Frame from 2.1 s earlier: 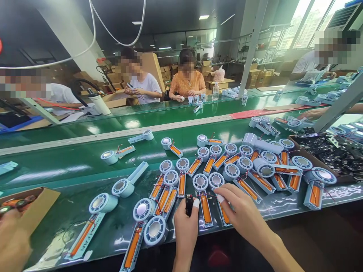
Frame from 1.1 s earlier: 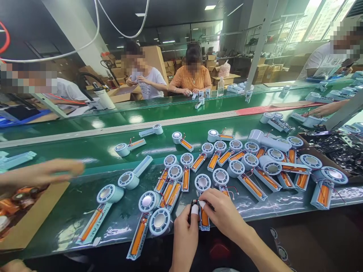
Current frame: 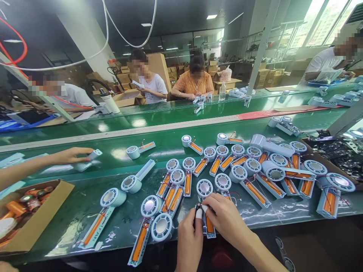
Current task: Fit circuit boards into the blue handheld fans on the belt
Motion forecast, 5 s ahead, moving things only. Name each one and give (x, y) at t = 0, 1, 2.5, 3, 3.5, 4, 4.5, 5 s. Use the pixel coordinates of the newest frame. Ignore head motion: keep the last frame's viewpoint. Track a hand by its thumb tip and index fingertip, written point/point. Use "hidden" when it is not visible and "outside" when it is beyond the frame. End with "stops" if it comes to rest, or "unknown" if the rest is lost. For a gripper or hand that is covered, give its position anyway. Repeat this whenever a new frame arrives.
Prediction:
left hand: (198, 213)/(204, 215) (198, 212)/(206, 218) (196, 211)/(193, 204) (197, 212)/(196, 204) (198, 212)/(197, 204) (196, 215)/(200, 210) (197, 214)/(198, 204) (195, 218)/(199, 206)
right hand: (208, 206)/(202, 209) (208, 206)/(200, 207) (229, 201)/(223, 199) (226, 204)/(223, 204) (209, 197)/(203, 197) (207, 209)/(200, 211) (208, 205)/(201, 207) (209, 207)/(205, 212)

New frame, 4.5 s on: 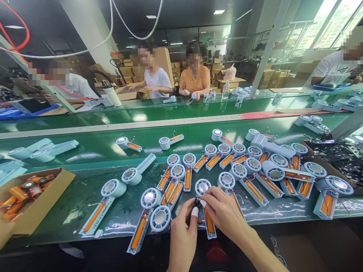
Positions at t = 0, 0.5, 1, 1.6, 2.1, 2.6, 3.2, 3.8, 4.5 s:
left hand: (195, 208)/(197, 199) (194, 211)/(198, 201) (194, 211)/(200, 201) (197, 210)/(203, 202) (193, 215)/(198, 200) (190, 219)/(203, 202) (192, 213)/(197, 202) (192, 214)/(199, 203) (194, 209)/(200, 198)
right hand: (207, 200)/(200, 201) (208, 203)/(203, 207) (207, 201)/(204, 208) (205, 202)/(200, 206) (219, 206)/(212, 200) (204, 201)/(200, 203) (206, 202)/(200, 206) (205, 203)/(200, 209) (202, 203)/(197, 204)

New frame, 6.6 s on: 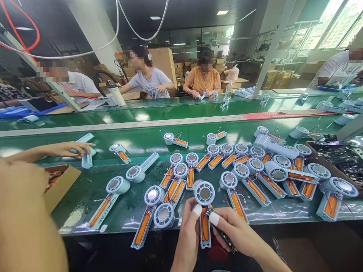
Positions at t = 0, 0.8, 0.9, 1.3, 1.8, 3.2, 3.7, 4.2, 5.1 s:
blue handheld fan: (204, 209) (202, 207) (202, 207) (202, 209) (205, 205) (196, 189) (197, 189) (201, 191) (201, 190)
black circuit board: (223, 234) (216, 218) (218, 218) (216, 223) (215, 212) (198, 205) (200, 203) (203, 206) (199, 202)
left hand: (201, 203)/(201, 203) (203, 205)/(201, 201) (202, 204)/(201, 200) (202, 203)/(202, 201) (199, 200)/(200, 198) (203, 195)/(198, 191) unknown
right hand: (207, 215)/(215, 235) (214, 221)/(211, 206) (216, 222)/(212, 205) (223, 226)/(211, 207) (220, 220)/(213, 200) (220, 201)/(218, 187) (320, 155)/(326, 150) (335, 140)/(340, 141) (235, 201)/(229, 205)

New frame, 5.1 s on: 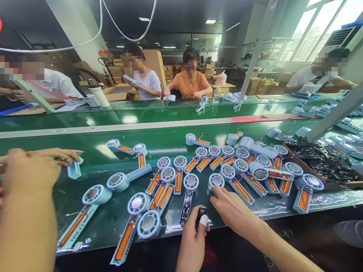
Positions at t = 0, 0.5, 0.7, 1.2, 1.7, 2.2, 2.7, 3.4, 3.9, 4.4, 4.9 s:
blue handheld fan: (217, 193) (216, 202) stops
black circuit board: (200, 217) (200, 211) (199, 209) (199, 210) (202, 214) (204, 210) (204, 210) (200, 210) (200, 212) (203, 208) (202, 209)
left hand: (203, 216)/(205, 209) (202, 213)/(204, 207) (202, 209)/(205, 206) (206, 205)/(208, 206) (206, 211)/(209, 223) (202, 215)/(208, 214) (199, 214)/(209, 214) (200, 215)/(205, 207) (199, 217)/(204, 201) (202, 219)/(211, 216) (211, 210)/(213, 215)
right hand: (223, 204)/(217, 208) (213, 204)/(210, 208) (213, 204)/(208, 200) (215, 209)/(207, 210) (216, 209)/(210, 212) (216, 209)/(211, 215) (212, 206)/(207, 208) (228, 196)/(223, 192) (235, 211)/(222, 211) (215, 204)/(212, 205) (215, 212)/(209, 216)

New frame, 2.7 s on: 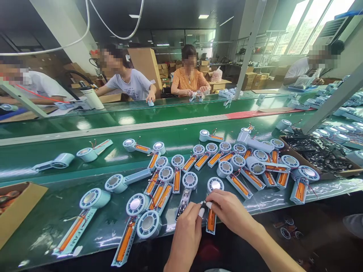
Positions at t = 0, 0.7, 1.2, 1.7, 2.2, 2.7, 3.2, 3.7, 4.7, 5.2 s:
left hand: (198, 211)/(208, 211) (199, 212)/(204, 204) (198, 214)/(203, 198) (201, 216)/(210, 212) (209, 207)/(212, 211) (202, 214)/(202, 200) (202, 216)/(204, 202) (200, 213)/(207, 201) (196, 219)/(211, 204) (199, 214)/(211, 199)
right hand: (211, 202)/(206, 205) (226, 192)/(221, 188) (233, 206)/(220, 207) (213, 201)/(211, 201) (214, 208)/(207, 212) (216, 204)/(209, 206) (212, 203)/(207, 206) (212, 202)/(204, 202) (216, 199)/(211, 197) (215, 200)/(206, 200)

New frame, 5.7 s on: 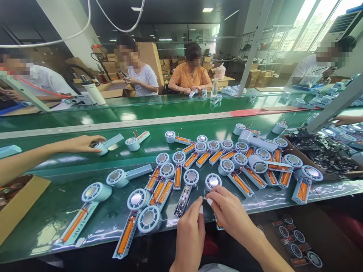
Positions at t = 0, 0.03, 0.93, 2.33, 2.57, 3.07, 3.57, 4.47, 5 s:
blue handheld fan: (215, 193) (215, 193) (215, 193) (210, 204) (207, 204) (206, 204) (206, 203) (203, 206) (206, 204)
black circuit board: hidden hidden (198, 210) (234, 219) (228, 208) (220, 203) (226, 205) (222, 230) (222, 227)
left hand: (197, 211)/(203, 197) (197, 212)/(203, 197) (202, 209)/(209, 200) (216, 208)/(213, 198) (206, 206)/(203, 196) (202, 203)/(204, 197) (208, 203)/(206, 193) (197, 204)/(200, 197) (209, 207)/(206, 196)
right hand: (212, 199)/(205, 203) (212, 199)/(205, 203) (211, 198)/(204, 202) (220, 210)/(219, 209) (219, 209)/(217, 202) (213, 205)/(212, 196) (221, 207)/(217, 190) (209, 210)/(217, 235) (215, 205)/(219, 229)

